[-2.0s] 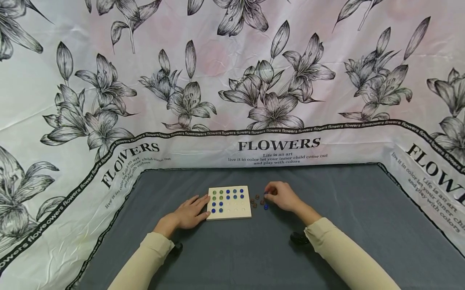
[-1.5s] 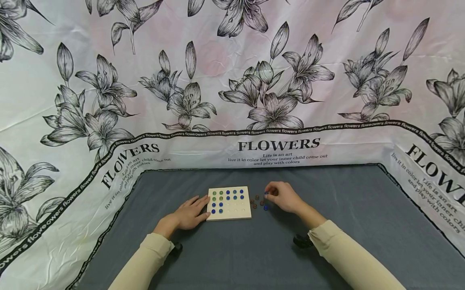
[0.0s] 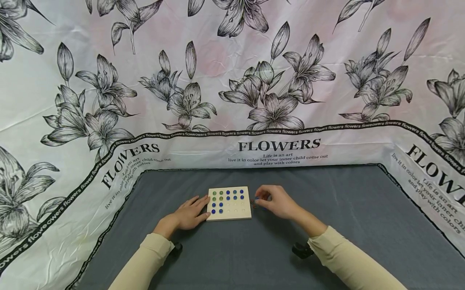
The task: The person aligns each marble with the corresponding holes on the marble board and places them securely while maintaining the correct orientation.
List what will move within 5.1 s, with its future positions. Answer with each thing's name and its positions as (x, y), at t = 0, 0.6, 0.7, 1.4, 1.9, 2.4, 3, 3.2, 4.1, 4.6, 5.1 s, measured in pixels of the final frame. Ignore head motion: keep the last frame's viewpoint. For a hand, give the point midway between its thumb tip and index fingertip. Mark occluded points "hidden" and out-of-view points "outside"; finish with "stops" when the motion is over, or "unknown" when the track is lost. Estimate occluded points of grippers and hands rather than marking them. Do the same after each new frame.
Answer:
blue glass marble: (256, 200) (249, 200) (247, 201) (238, 204) (233, 204) (230, 204) stops
right hand: (259, 199) (251, 200) (249, 201) (240, 204) (235, 205) (232, 204) (231, 203) (231, 203) (254, 206) (264, 207) (268, 208)

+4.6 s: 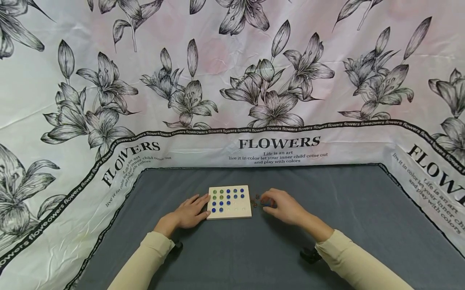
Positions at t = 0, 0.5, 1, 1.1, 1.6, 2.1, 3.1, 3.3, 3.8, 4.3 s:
blue glass marble: (267, 205) (267, 205) (266, 204) (266, 204) (266, 203) (266, 203) (255, 198) (252, 198) (244, 198) (238, 201)
right hand: (265, 205) (269, 205) (268, 204) (268, 204) (268, 204) (269, 202) (258, 198) (255, 198) (247, 199) (241, 201)

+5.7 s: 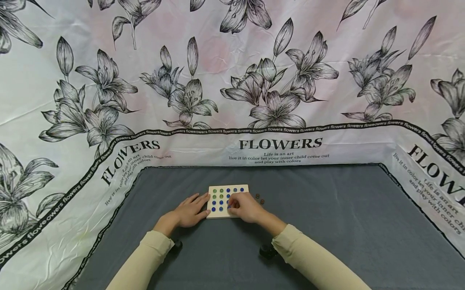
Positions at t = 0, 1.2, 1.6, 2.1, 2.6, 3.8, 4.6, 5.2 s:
amber glass marble: (262, 201) (262, 201) (262, 201) (262, 201) (262, 202) (262, 200) (254, 200) (245, 199)
right hand: (232, 207) (252, 204) (261, 202) (264, 202) (264, 202) (264, 201) (257, 201) (246, 200)

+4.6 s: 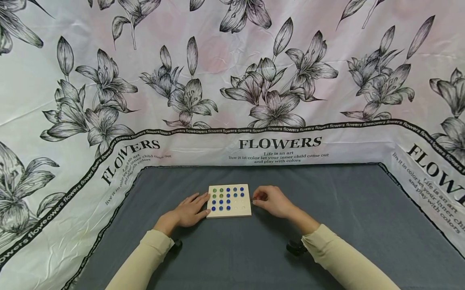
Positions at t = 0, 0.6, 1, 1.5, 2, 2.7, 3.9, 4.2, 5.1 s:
amber glass marble: (254, 199) (245, 198) (239, 200) (236, 201) stops
right hand: (257, 200) (246, 199) (240, 200) (238, 201) (238, 200) (246, 200) (265, 195) (263, 193) (260, 195)

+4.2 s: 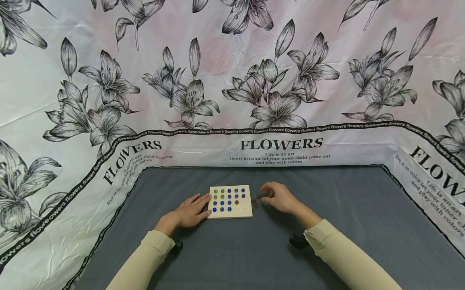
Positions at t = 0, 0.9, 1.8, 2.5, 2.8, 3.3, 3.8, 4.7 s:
amber glass marble: (259, 197) (259, 196) (259, 196) (261, 196) (261, 197) (258, 198) (254, 199) (243, 205)
right hand: (265, 194) (261, 196) (262, 196) (264, 196) (264, 197) (261, 199) (257, 200) (246, 205)

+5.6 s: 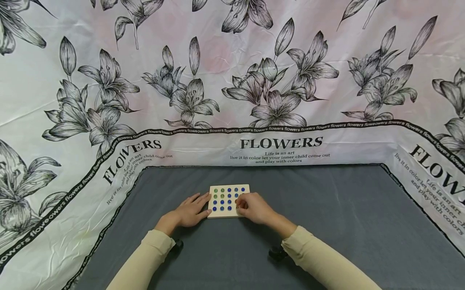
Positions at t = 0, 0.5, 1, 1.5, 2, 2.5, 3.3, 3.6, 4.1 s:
right hand: (240, 208) (239, 207) (250, 202) (261, 197) (261, 201) (259, 202) (260, 202) (260, 200) (254, 198)

